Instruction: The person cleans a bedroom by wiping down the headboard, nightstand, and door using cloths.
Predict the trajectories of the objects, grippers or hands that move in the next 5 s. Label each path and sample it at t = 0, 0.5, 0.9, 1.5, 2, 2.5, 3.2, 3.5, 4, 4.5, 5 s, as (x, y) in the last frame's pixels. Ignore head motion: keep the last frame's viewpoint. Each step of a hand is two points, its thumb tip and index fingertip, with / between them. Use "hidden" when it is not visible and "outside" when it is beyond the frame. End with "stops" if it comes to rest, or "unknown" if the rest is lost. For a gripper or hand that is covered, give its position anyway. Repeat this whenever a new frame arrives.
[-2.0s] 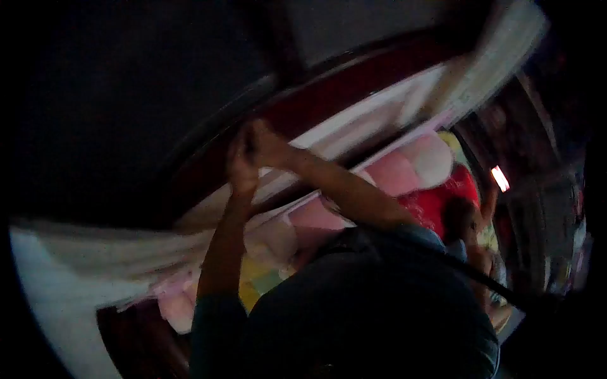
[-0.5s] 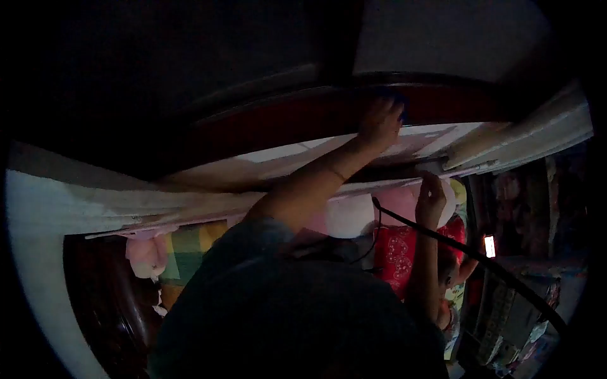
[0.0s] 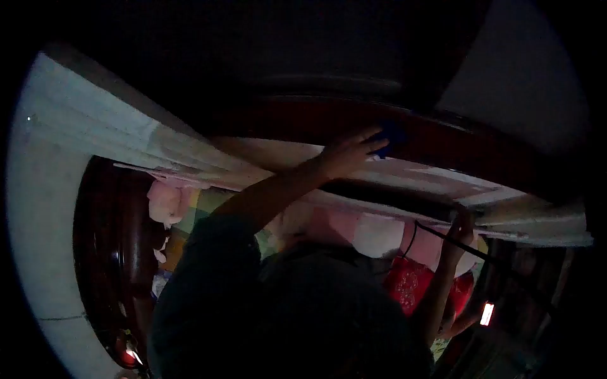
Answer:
blue cloth: (389, 137) (408, 95) (385, 95) (332, 93) hidden hidden (216, 84) (232, 88) (263, 98) (301, 111) (321, 126)
left hand: (371, 156)/(385, 145) (393, 98)/(408, 80) (370, 98)/(385, 92) (318, 95)/(333, 84) (228, 93)/(231, 77) (189, 99)/(188, 92) (221, 85)/(214, 75) (145, 46)/(146, 39) (187, 99)/(182, 88) (306, 133)/(301, 112) (318, 144)/(324, 126)
right hand: (460, 215)/(457, 204) (426, 144)/(433, 132) (426, 147)/(430, 135) (426, 145)/(427, 134) (432, 133)/(432, 127) (444, 134)/(447, 128) (446, 135)/(452, 125) (447, 141)/(452, 130) (466, 153)/(472, 143) (438, 137)/(443, 127) (429, 140)/(437, 130)

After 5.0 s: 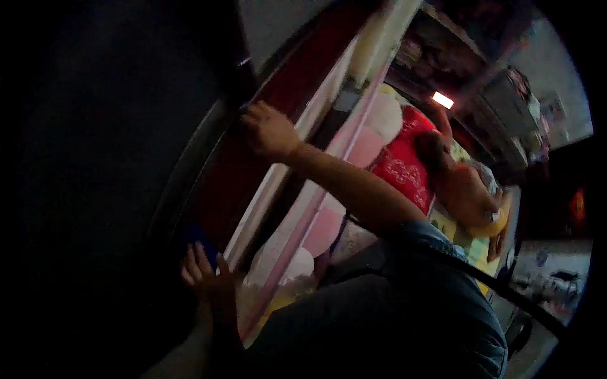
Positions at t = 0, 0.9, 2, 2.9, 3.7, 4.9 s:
blue cloth: (199, 246) (194, 251) (285, 147) (234, 298) (230, 374) (227, 303)
left hand: (217, 255)/(200, 243) (209, 256)/(196, 245) (286, 165)/(290, 155) (240, 303)/(227, 297) (240, 373)/(228, 378) (237, 306)/(222, 302)
right hand: (251, 133)/(244, 119) (335, 147)/(325, 138) (438, 239)/(435, 239) (458, 202)/(455, 201) (416, 204)/(415, 203) (419, 208)/(418, 205)

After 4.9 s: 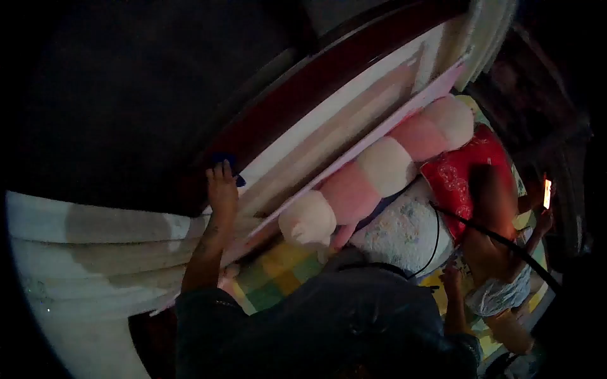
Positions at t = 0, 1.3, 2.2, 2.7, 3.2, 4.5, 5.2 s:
blue cloth: (226, 168) (339, 96) (307, 95) (312, 97) (319, 100) (468, 378) (488, 360)
left hand: (230, 178)/(224, 163) (337, 91)/(334, 77) (306, 85)/(303, 74) (312, 84)/(309, 76) (321, 89)/(317, 78) (477, 377)/(473, 375) (498, 357)/(490, 358)
right hand: (442, 272)/(444, 269) (395, 334)/(396, 335) (392, 367)/(394, 367) (419, 346)/(420, 345) (384, 357)/(382, 357) outside (356, 378)/(354, 376)

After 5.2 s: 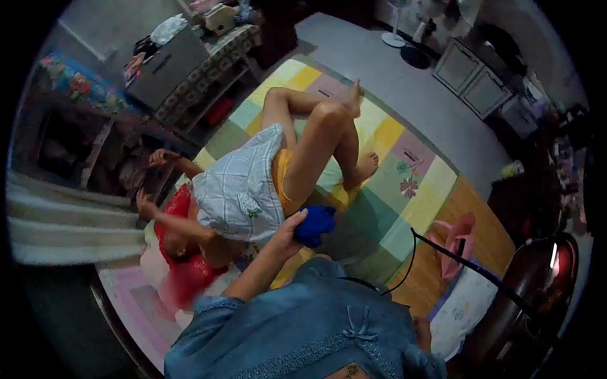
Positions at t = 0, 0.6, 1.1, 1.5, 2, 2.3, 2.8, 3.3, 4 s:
blue cloth: (315, 226) (272, 185) (316, 178) (407, 138) (408, 133) (424, 109) (393, 75) (391, 74) (388, 86)
left hand: (303, 210)/(318, 212) (256, 173)/(272, 171) (299, 169)/(312, 162) (398, 124)/(400, 124) (402, 116)/(405, 121) (421, 94)/(424, 100) (390, 64)/(396, 71) (386, 61)/(388, 67) (381, 75)/(386, 79)
right hand: (414, 317)/(411, 320) (411, 293)/(412, 294) (445, 258)/(444, 256) (454, 257)/(452, 257) (444, 265)/(441, 265) (449, 277)/(447, 280) (433, 267)/(435, 270) (456, 247)/(456, 250) (476, 218)/(475, 220)

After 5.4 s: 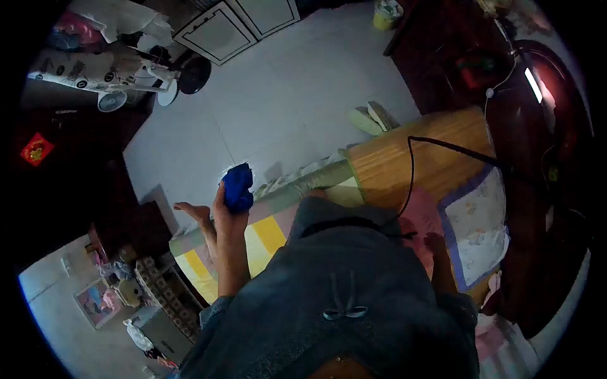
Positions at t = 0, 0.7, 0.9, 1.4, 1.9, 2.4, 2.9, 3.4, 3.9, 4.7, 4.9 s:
blue cloth: (237, 188) (212, 172) (206, 179) (220, 201) (286, 138) (289, 120) (308, 71) (290, 43) (257, 40) (259, 42) (261, 45)
left hand: (222, 183)/(231, 176) (199, 168)/(211, 158) (192, 173)/(202, 165) (203, 200)/(203, 192) (272, 128)/(276, 122) (274, 106)/(281, 102) (302, 58)/(307, 59) (284, 33)/(297, 37) (253, 30)/(265, 34) (253, 31)/(265, 36) (254, 35)/(266, 40)
right hand: (425, 244)/(424, 239) (438, 221)/(439, 215) (425, 222)/(426, 214) (452, 131)/(451, 128) (468, 36)/(477, 30) (469, 41)/(472, 32) (472, 42)/(473, 34) (481, 56)/(481, 47) (481, 55)/(483, 49) (481, 52)/(483, 45) (481, 51)/(483, 44)

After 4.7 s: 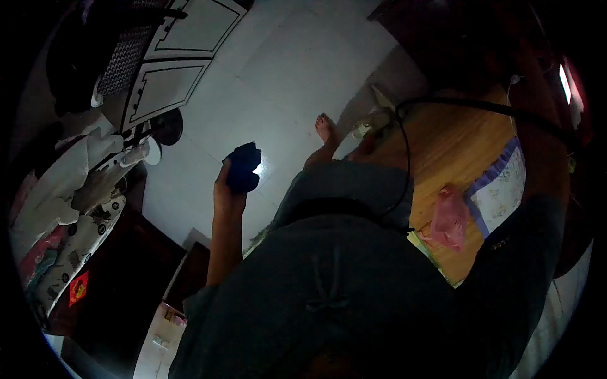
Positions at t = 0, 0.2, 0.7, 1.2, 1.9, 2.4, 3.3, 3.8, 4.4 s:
blue cloth: (244, 168) (248, 168) (249, 170) (249, 171) (275, 163) (327, 118) outside outside outside
left hand: (227, 157)/(244, 148) (231, 160)/(248, 150) (230, 162)/(246, 149) (229, 166)/(246, 154) (257, 153)/(274, 143) (315, 99)/(325, 95) (431, 54)/(426, 54) (434, 34)/(424, 34) unknown
right hand: (509, 45)/(510, 34) (510, 46)/(510, 33) (506, 30)/(505, 19) (501, 20)/(499, 9) (498, 17)/(497, 7) (422, 57)/(420, 42) outside unknown

